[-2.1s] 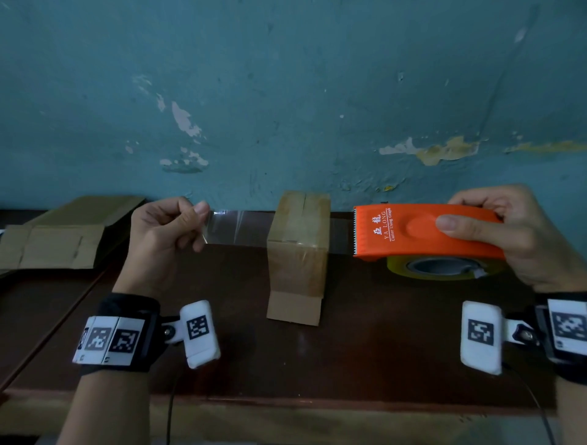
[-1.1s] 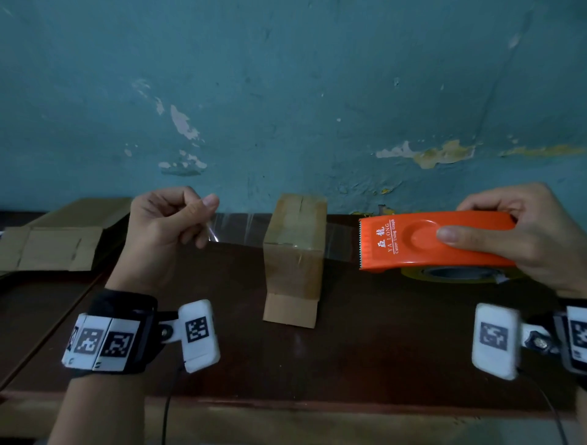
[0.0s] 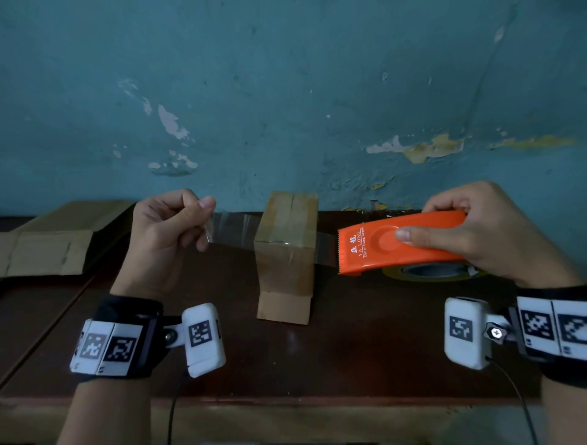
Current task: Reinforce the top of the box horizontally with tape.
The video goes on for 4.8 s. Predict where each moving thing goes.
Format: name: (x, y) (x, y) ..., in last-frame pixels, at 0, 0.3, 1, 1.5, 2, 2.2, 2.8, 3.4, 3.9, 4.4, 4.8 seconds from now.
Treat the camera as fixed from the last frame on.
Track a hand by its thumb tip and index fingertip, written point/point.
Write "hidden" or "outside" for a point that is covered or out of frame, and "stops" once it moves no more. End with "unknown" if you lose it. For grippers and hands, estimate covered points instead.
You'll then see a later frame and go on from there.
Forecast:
orange tape dispenser with tape roll: (408, 246) (409, 246) (409, 249) (422, 246) (422, 249) (414, 249) (423, 252) (407, 276) (434, 274) stops
strip of clear tape: (273, 237) (274, 237) (286, 241) (314, 240) (329, 237) (333, 236) (321, 265) (311, 258) (315, 258) (302, 258) (294, 244)
left hand: (213, 202)/(191, 231) (215, 203)/(194, 232) (240, 203)/(211, 232) (297, 213)/(267, 236) (315, 224)/(290, 243) (326, 228)/(301, 244) (326, 217)/(294, 237) (316, 195)/(289, 221) (319, 196)/(286, 225) (290, 193)/(265, 220) (259, 194)/(235, 219)
right hand: (402, 236)/(415, 244) (404, 234)/(418, 246) (386, 242)/(423, 246) (391, 224)/(440, 242) (395, 210)/(447, 235) (390, 210)/(442, 235) (408, 235)/(451, 248) (385, 272)/(418, 269) (332, 251)/(312, 232) (324, 265)/(304, 256) (340, 245)/(334, 241)

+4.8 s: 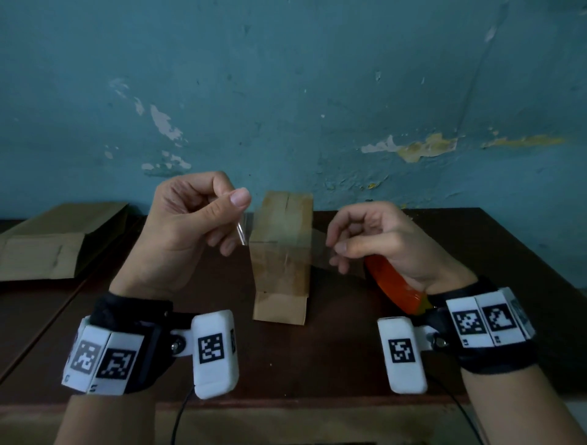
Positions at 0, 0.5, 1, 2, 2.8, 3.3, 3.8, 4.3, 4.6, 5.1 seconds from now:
strip of clear tape: (289, 245) (287, 235) (276, 238) (272, 243) (276, 242) (277, 246) (281, 248) stops
left hand: (253, 195)/(229, 220) (241, 212)/(219, 246) (230, 213)/(200, 245) (226, 223)/(203, 253) (230, 222)/(209, 250) (232, 226)/(211, 253) (239, 237)/(222, 261) (252, 249)/(243, 271) (256, 248)/(256, 267) (255, 248)/(253, 271)
right hand: (335, 245)/(329, 242) (341, 230)/(341, 217) (325, 238)/(328, 227) (316, 242)/(322, 234) (324, 238)/(333, 229) (324, 242)/(332, 233) (321, 254)/(328, 243) (314, 264)/(318, 256) (310, 266)/(313, 260) (307, 264)/(312, 263)

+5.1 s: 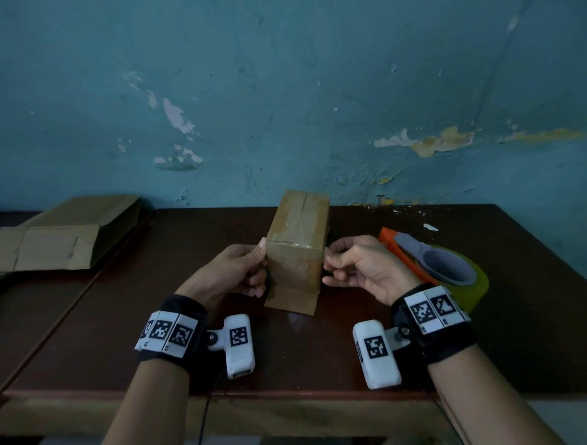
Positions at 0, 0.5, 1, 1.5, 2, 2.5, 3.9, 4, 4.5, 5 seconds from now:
small assembled cardboard box: (297, 250) (298, 248) (303, 246) (303, 245) (303, 242) (320, 240) stops
strip of clear tape: (295, 245) (297, 243) (302, 240) (302, 241) (303, 234) (321, 231) stops
left hand: (268, 241)/(265, 265) (271, 242)/(272, 261) (272, 248)/(274, 246) (274, 249)/(274, 251) (275, 252)/(277, 254) (265, 260)/(262, 234) (261, 223)/(262, 226) (257, 227)/(258, 220) (265, 246)/(252, 232) (256, 277)/(250, 261)
right hand: (320, 258)/(325, 257) (321, 257)/(326, 259) (325, 257)/(329, 259) (326, 263)/(330, 260) (333, 257)/(337, 235) (352, 226)/(352, 209) (367, 215)/(362, 203) stops

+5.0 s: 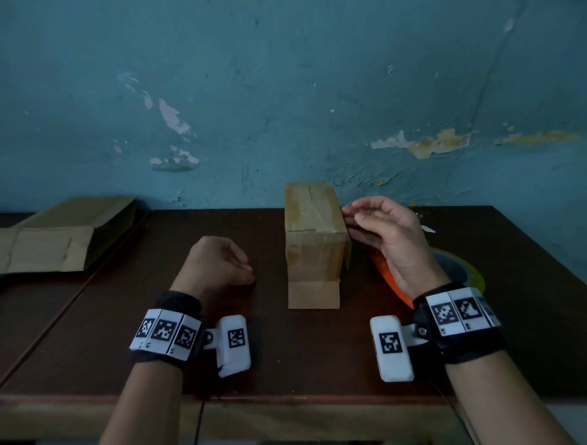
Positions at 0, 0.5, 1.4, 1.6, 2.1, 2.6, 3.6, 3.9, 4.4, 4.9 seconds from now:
left hand: (251, 280)/(245, 263) (252, 283)/(250, 269) (247, 287)/(248, 273) (249, 287)/(249, 274) (254, 276)/(249, 267) (252, 279)/(250, 267) (254, 277)/(254, 257) (257, 272)/(255, 260) (260, 280)/(257, 265) (251, 257)/(239, 245)

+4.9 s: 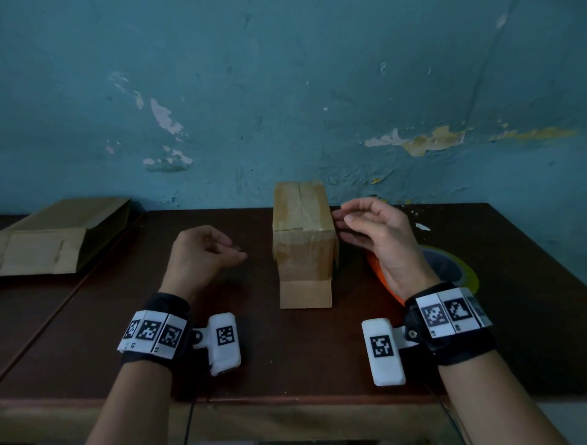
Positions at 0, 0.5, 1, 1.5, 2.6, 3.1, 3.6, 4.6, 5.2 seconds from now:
left hand: (244, 257)/(231, 245) (243, 217)/(244, 205) (291, 227)/(302, 218) (294, 242)/(303, 230) (292, 257)/(302, 229) (292, 255)/(301, 229) (292, 251)/(300, 230) (269, 256)/(298, 229) (271, 259)/(296, 227)
right hand: (349, 220)/(343, 209) (346, 209)/(340, 195) (327, 227)/(317, 221) (324, 240)/(316, 230) (319, 254)/(314, 229) (320, 257)/(315, 230) (321, 255)/(316, 230) (325, 232)/(315, 229) (327, 226)/(313, 233)

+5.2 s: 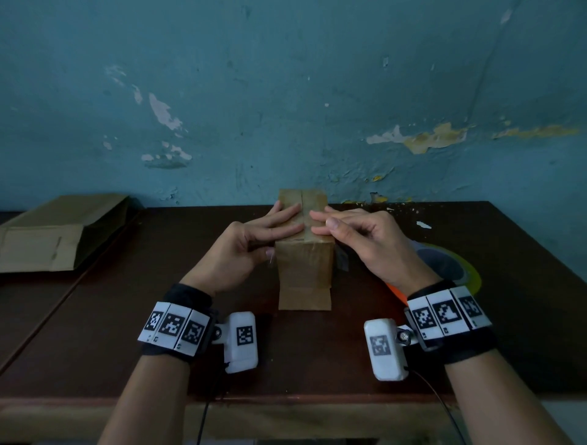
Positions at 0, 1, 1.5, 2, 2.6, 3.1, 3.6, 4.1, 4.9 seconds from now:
left hand: (272, 256)/(297, 224) (282, 261)/(298, 225) (287, 265)/(297, 226) (287, 264)/(297, 225) (289, 264)/(299, 224) (289, 263)/(299, 224) (291, 264)/(299, 224) (297, 259)/(299, 225) (302, 256)/(300, 224)
right hand: (329, 224)/(315, 230) (328, 222)/(313, 228) (345, 247)/(321, 225) (335, 256)/(323, 226) (326, 255)/(322, 229) (327, 273)/(315, 216) (319, 259)/(316, 214) (317, 266)/(317, 215) (313, 251)/(319, 218)

